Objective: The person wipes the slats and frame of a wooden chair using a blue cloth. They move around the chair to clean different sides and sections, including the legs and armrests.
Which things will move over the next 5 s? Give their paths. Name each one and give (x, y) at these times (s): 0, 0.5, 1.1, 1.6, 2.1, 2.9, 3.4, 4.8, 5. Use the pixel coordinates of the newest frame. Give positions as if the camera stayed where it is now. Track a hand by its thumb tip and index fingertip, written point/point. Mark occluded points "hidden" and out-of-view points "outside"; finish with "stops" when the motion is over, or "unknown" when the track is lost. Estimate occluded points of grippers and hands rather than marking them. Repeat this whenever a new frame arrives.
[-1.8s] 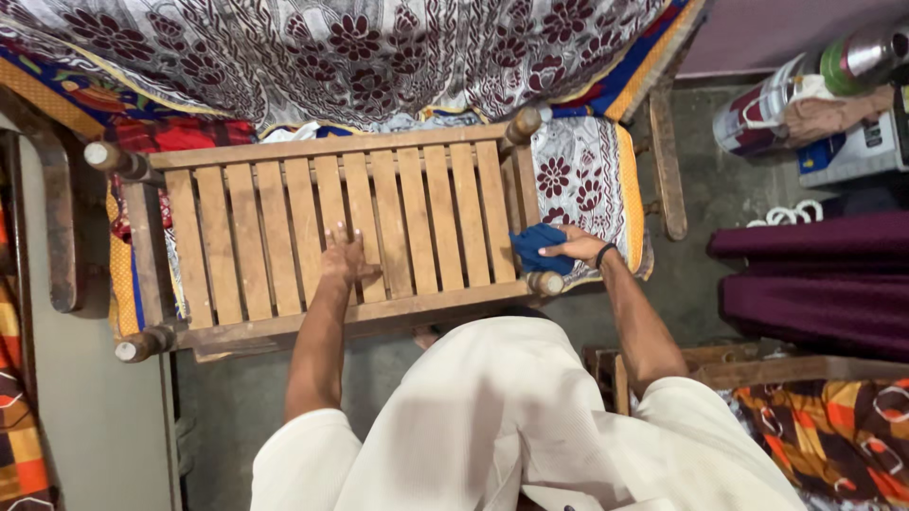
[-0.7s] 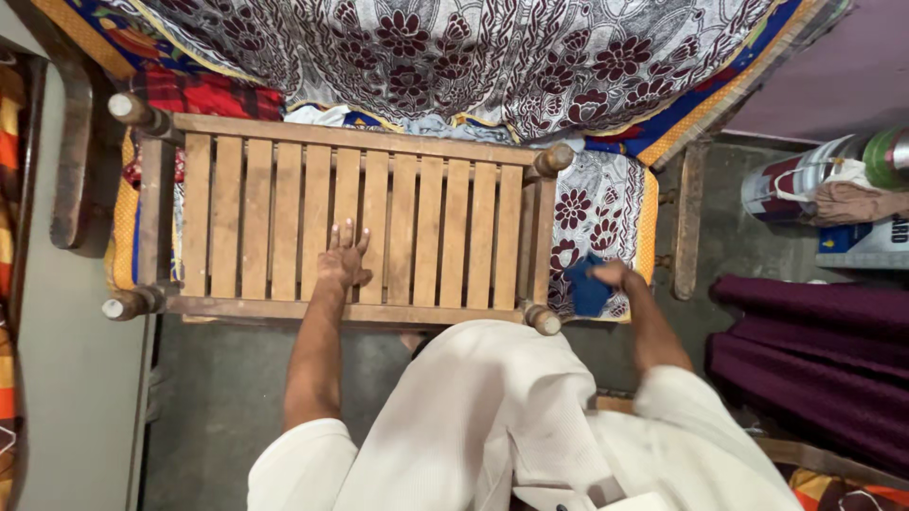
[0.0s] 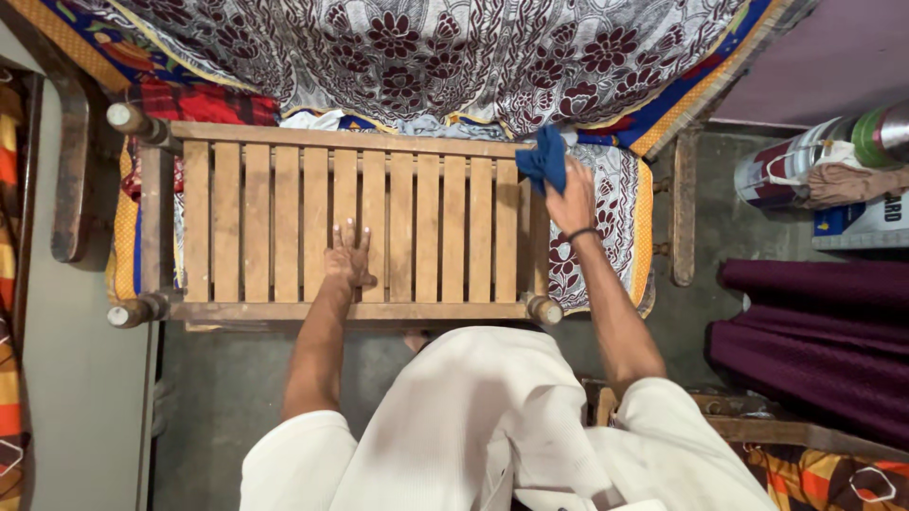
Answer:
blue cloth: (544, 159) (519, 155) (557, 165) (519, 192) (521, 264) (493, 273) (508, 135) (495, 155) (446, 161)
left hand: (375, 284)/(366, 228) (375, 287)/(364, 229) (379, 285)/(361, 229) (380, 289)/(360, 227) (380, 287)/(366, 225) (375, 281)/(368, 223) (370, 277)/(364, 220) (368, 254)/(371, 224) (372, 251)/(371, 223)
right hand: (549, 180)/(561, 153) (532, 163)/(529, 146) (520, 171)/(519, 164) (508, 187)/(516, 178) (506, 273)/(500, 248) (504, 253)/(501, 263) (512, 166)/(524, 123) (492, 172)/(499, 152) (448, 191)/(435, 155)

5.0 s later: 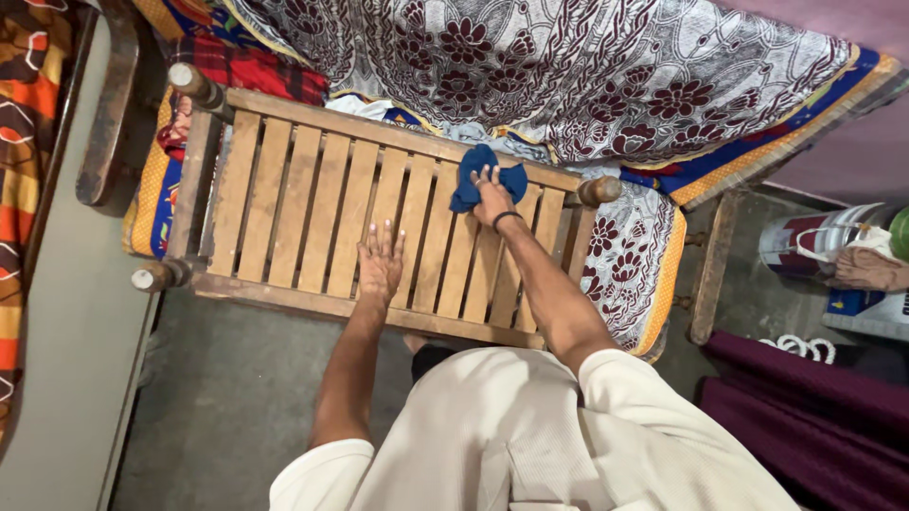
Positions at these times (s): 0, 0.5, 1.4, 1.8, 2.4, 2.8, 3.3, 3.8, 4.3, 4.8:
blue cloth: (484, 177) (493, 232) (539, 301) (568, 292) (574, 268) (584, 215) (587, 214) (580, 271) (569, 296) (589, 245)
left hand: (400, 256)/(402, 229) (397, 279)/(401, 230) (400, 277)/(400, 227) (396, 255)/(402, 224) (395, 257)/(400, 225) (395, 262)/(403, 226) (404, 255)/(403, 225) (406, 256)/(407, 220) (399, 260)/(405, 226) (406, 276)/(410, 248)
right hand: (482, 207)/(474, 169) (497, 259)/(480, 229) (559, 312)/(559, 293) (564, 311)/(571, 290) (576, 288)/(571, 266) (591, 241)/(584, 213) (596, 230)/(586, 208) (586, 296)/(586, 281) (572, 316)/(578, 308) (595, 266)/(599, 242)

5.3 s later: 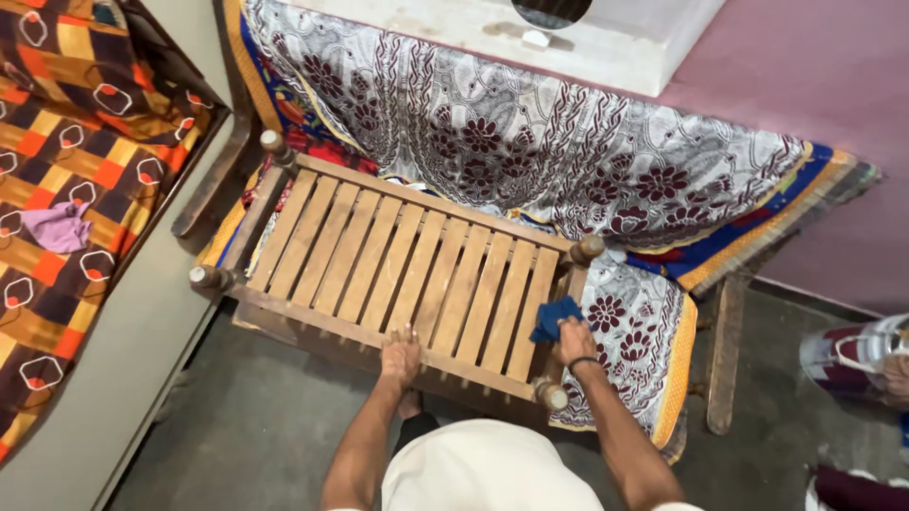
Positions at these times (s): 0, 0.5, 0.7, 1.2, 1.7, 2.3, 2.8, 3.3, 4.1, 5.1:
blue cloth: (555, 318) (539, 371) (554, 382) (542, 382) (551, 376) (499, 402) (583, 419) (534, 381) (569, 385) (520, 487)
left hand: (421, 364)/(414, 331) (425, 356)/(421, 358) (428, 356)/(422, 360) (433, 358)/(428, 359) (425, 372)/(426, 361) (418, 377)/(419, 359) (418, 386)/(423, 366) (423, 389)/(424, 367) (429, 379)/(422, 377) (412, 380)/(415, 366)
right hand: (560, 340)/(557, 321) (547, 377)/(550, 378) (558, 377)/(559, 375) (533, 386)/(544, 387) (520, 381)/(519, 378) (479, 410)/(487, 401) (583, 418)/(595, 418) (528, 389)/(544, 382) (533, 389)/(539, 385) (534, 466)/(546, 478)

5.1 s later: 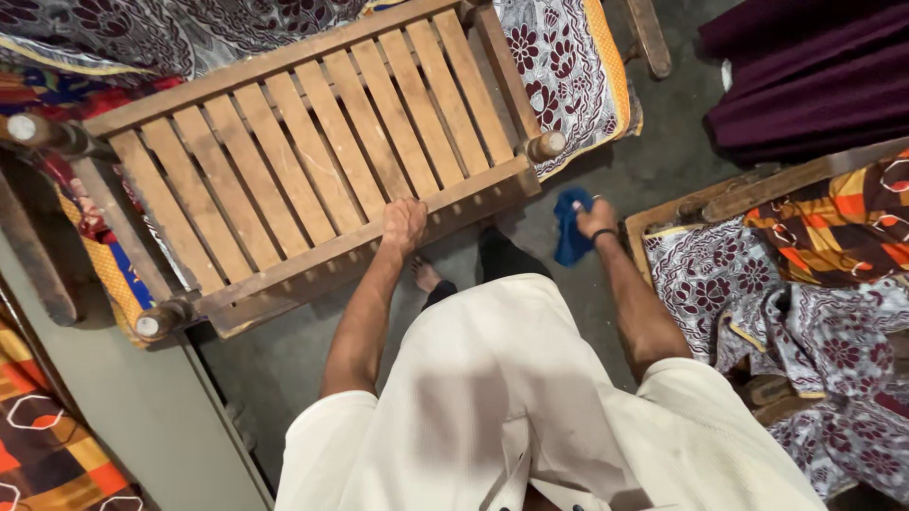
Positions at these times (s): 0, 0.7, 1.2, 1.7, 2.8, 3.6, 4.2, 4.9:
blue cloth: (572, 226) (567, 126) (573, 125) (500, 162) (519, 147) (518, 155) (346, 224) (315, 231)
left hand: (426, 227)/(420, 214) (432, 207)/(427, 213) (442, 223)/(426, 192) (445, 226)/(428, 205) (447, 221)/(424, 195) (331, 261)/(310, 227) (302, 273)/(286, 241) (311, 268)/(282, 239)
right hand: (574, 203)/(586, 204) (543, 153)/(553, 127) (542, 140)/(568, 143) (499, 186)/(501, 161) (529, 184)/(517, 141) (508, 188)/(502, 157) (349, 255)/(335, 223) (334, 254)/(313, 229)

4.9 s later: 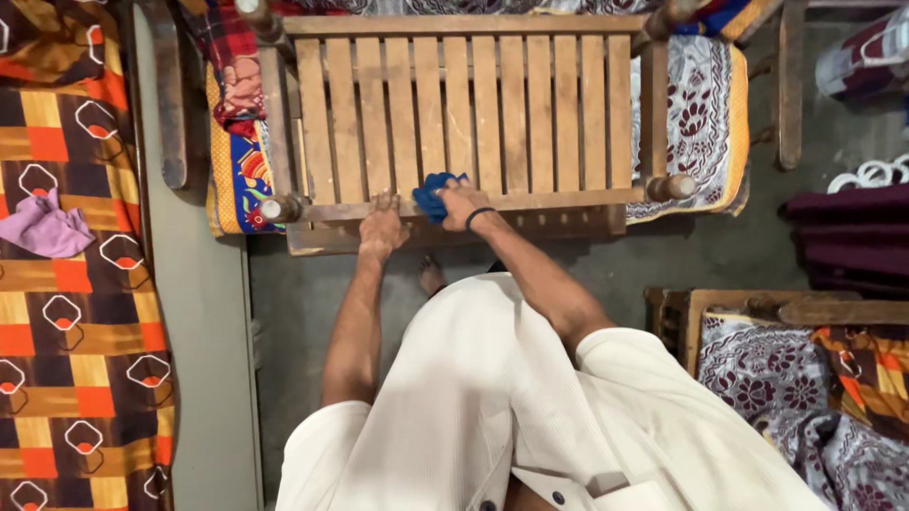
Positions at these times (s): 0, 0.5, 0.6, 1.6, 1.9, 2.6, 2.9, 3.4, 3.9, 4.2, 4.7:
blue cloth: (436, 196) (590, 187) (631, 189) (633, 189) (584, 199) (511, 203) (506, 198) (462, 195) (351, 205) (382, 201) (530, 190)
left hand: (411, 227)/(395, 192) (420, 240)/(401, 193) (420, 243)/(402, 192) (430, 244)/(416, 195) (416, 243)/(408, 200) (400, 251)/(402, 205) (361, 238)/(366, 203) (301, 208)/(291, 203) (309, 203)/(297, 200) (298, 190)/(295, 183) (294, 188)/(287, 179)
right hand: (446, 223)/(434, 193) (595, 214)/(592, 184) (629, 207)/(626, 183) (611, 219)/(630, 183) (555, 221)/(569, 192) (496, 236)/(517, 192) (485, 229)/(492, 192) (430, 213)/(448, 206) (343, 236)/(336, 204) (386, 231)/(379, 204) (532, 219)/(533, 190)

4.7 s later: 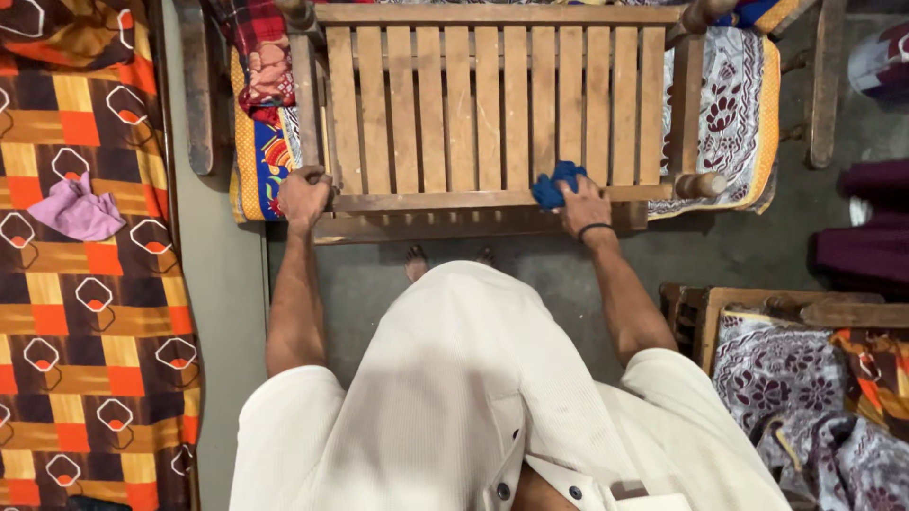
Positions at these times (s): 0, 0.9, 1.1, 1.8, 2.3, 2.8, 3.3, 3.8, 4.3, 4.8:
blue cloth: (558, 185) (585, 184) (583, 190) (396, 198) (376, 209) (423, 214) (543, 197) (630, 182) (672, 190) (590, 205)
left hand: (327, 179)/(320, 171) (337, 190)/(332, 188) (338, 190)/(333, 188) (332, 194)/(337, 189) (338, 195)/(343, 191) (339, 198)/(337, 194) (348, 205)/(344, 201) (352, 201)/(349, 192) (346, 192)/(345, 189) (338, 186)/(340, 185)
right hand: (559, 213)/(561, 184) (565, 209)/(582, 177) (553, 207)/(578, 179) (377, 229)/(385, 195) (375, 239)/(361, 211) (440, 248)/(420, 227) (554, 229)/(537, 203) (634, 208)/(626, 184) (660, 199)/(670, 178) (566, 212)/(578, 201)

